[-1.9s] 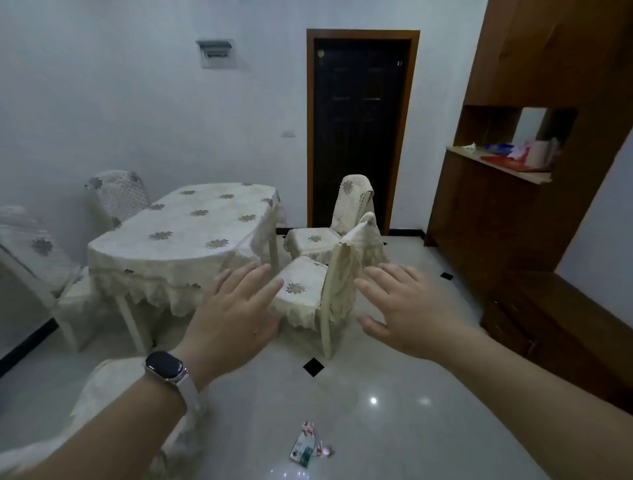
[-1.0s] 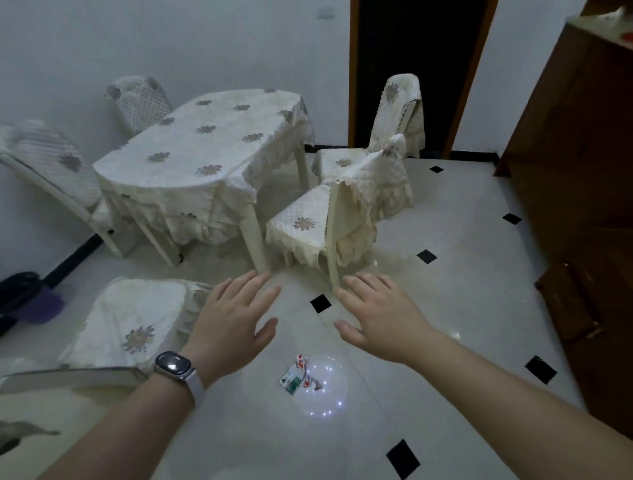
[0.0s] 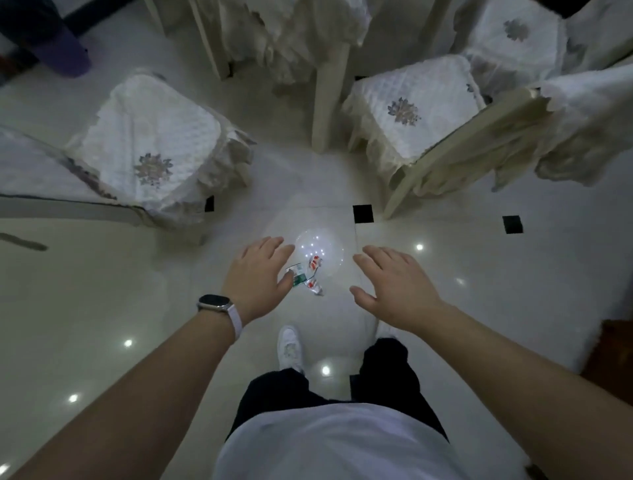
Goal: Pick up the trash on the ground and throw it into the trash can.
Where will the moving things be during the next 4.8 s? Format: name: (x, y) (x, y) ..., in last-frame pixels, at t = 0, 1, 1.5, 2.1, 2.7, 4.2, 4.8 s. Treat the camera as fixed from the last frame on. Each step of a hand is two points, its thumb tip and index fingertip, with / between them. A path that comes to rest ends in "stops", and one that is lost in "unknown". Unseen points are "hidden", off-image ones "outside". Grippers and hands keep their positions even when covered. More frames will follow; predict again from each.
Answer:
bunch of white, green and orange wrappers: (303, 271) (303, 271) (307, 267) (304, 256) (274, 216) outside outside
small red and white wrapper: (314, 287) (314, 287) (314, 287) (319, 271) (302, 229) outside outside
left hand: (288, 275)/(286, 255) (307, 268)/(300, 260) (310, 276)/(303, 265) (298, 265)/(297, 268) (275, 227)/(274, 233) outside outside
right hand: (356, 290)/(361, 263) (326, 281)/(325, 270) (319, 294)/(313, 282) (322, 275)/(324, 272) (300, 230)/(303, 228) outside outside

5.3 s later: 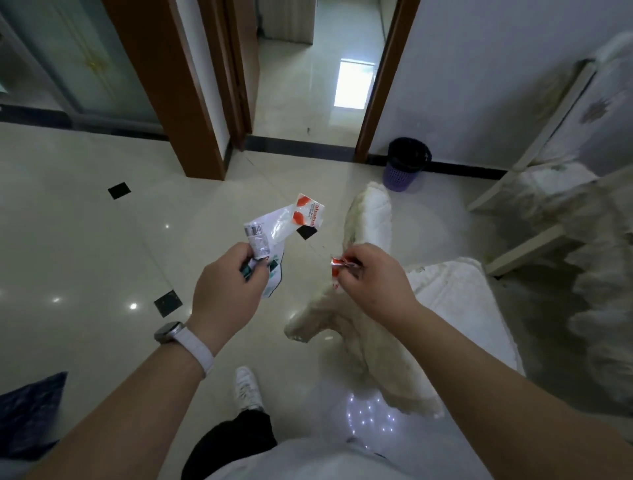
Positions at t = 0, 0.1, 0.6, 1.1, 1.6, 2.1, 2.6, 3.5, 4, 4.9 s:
bunch of white, green and orange wrappers: (275, 235) (247, 209) (228, 131) (281, 58) (332, 36) outside (415, 8) (464, 54) (433, 118) (428, 131)
small red and white wrapper: (342, 267) (318, 243) (296, 172) (324, 101) (364, 72) (387, 28) (431, 50) (475, 84) (439, 127) hidden
left hand: (260, 261)/(256, 273) (230, 235)/(224, 246) (214, 151)/(210, 158) (273, 67)/(273, 71) (321, 45)/(322, 45) outside (408, 11)/(406, 14) (459, 56)/(456, 55) (428, 116)/(425, 116) (425, 127)/(427, 130)
right hand: (338, 266)/(343, 267) (314, 240)/(319, 240) (293, 168)/(299, 171) (323, 97)/(326, 102) (364, 69)/(364, 73) (387, 26)/(385, 29) (432, 47)/(431, 52) (476, 82)/(473, 87) (440, 126)/(439, 129) (438, 136)/(439, 144)

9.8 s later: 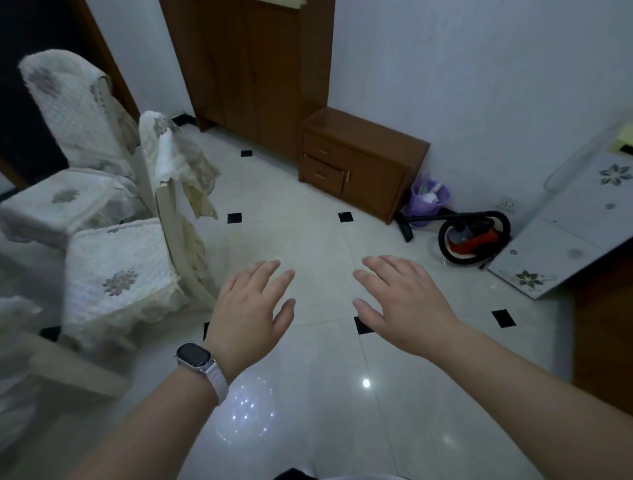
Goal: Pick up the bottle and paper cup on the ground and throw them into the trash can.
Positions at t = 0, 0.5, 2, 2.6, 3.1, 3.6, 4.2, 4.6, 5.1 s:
left hand: (287, 302)/(284, 278) (313, 210)/(306, 198) (257, 81)/(253, 80) (239, 57)/(233, 56) (207, 44)/(200, 45) (156, 33)/(151, 33) (129, 22)/(123, 23) (111, 18)/(104, 20) (55, 19)/(49, 23)
right hand: (360, 298)/(363, 277) (369, 200)/(369, 190) (287, 73)/(288, 73) (263, 52)/(261, 53) (228, 38)/(225, 40) (177, 24)/(175, 25) (143, 12)/(141, 15) (118, 4)/(115, 7) (63, 6)/(58, 9)

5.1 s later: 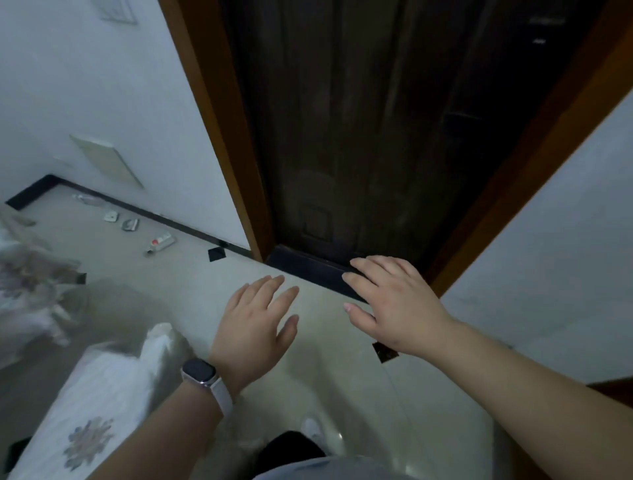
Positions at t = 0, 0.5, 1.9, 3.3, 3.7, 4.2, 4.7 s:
left hand: (293, 316)/(290, 292) (216, 227)/(215, 215) (65, 157)/(58, 152) (30, 135)/(28, 135) (72, 175)/(71, 174) (117, 220)/(114, 219) (128, 222)/(120, 221)
right hand: (349, 305)/(350, 280) (262, 208)/(262, 193) (99, 132)/(96, 129) (53, 128)/(58, 130) (92, 170)/(100, 171) (136, 217)/(137, 214) (146, 239)/(145, 235)

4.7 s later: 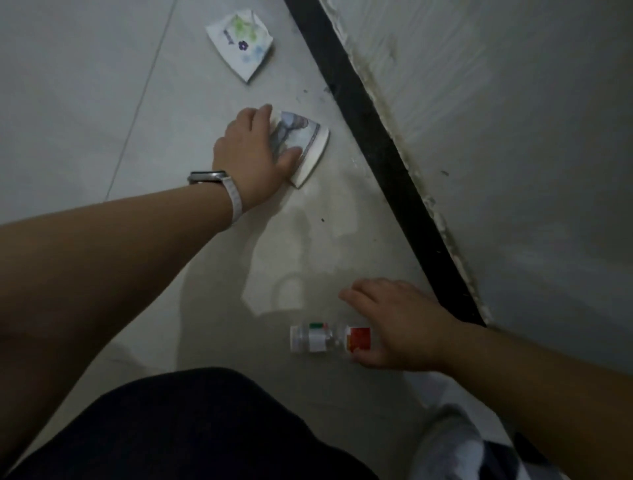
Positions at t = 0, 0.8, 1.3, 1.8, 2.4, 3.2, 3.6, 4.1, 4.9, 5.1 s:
flattened gray-patterned paper cup: (299, 144) (297, 169) (291, 148) hidden hidden hidden hidden hidden hidden hidden
small clear bottle with red and green label: (346, 338) (340, 292) (369, 252) hidden hidden hidden hidden hidden hidden hidden
left hand: (298, 146)/(266, 106) (289, 169)/(278, 144) (271, 134)/(258, 93) unknown
right hand: (347, 350)/(337, 285) (344, 320)/(341, 267) (385, 317)/(393, 222) unknown

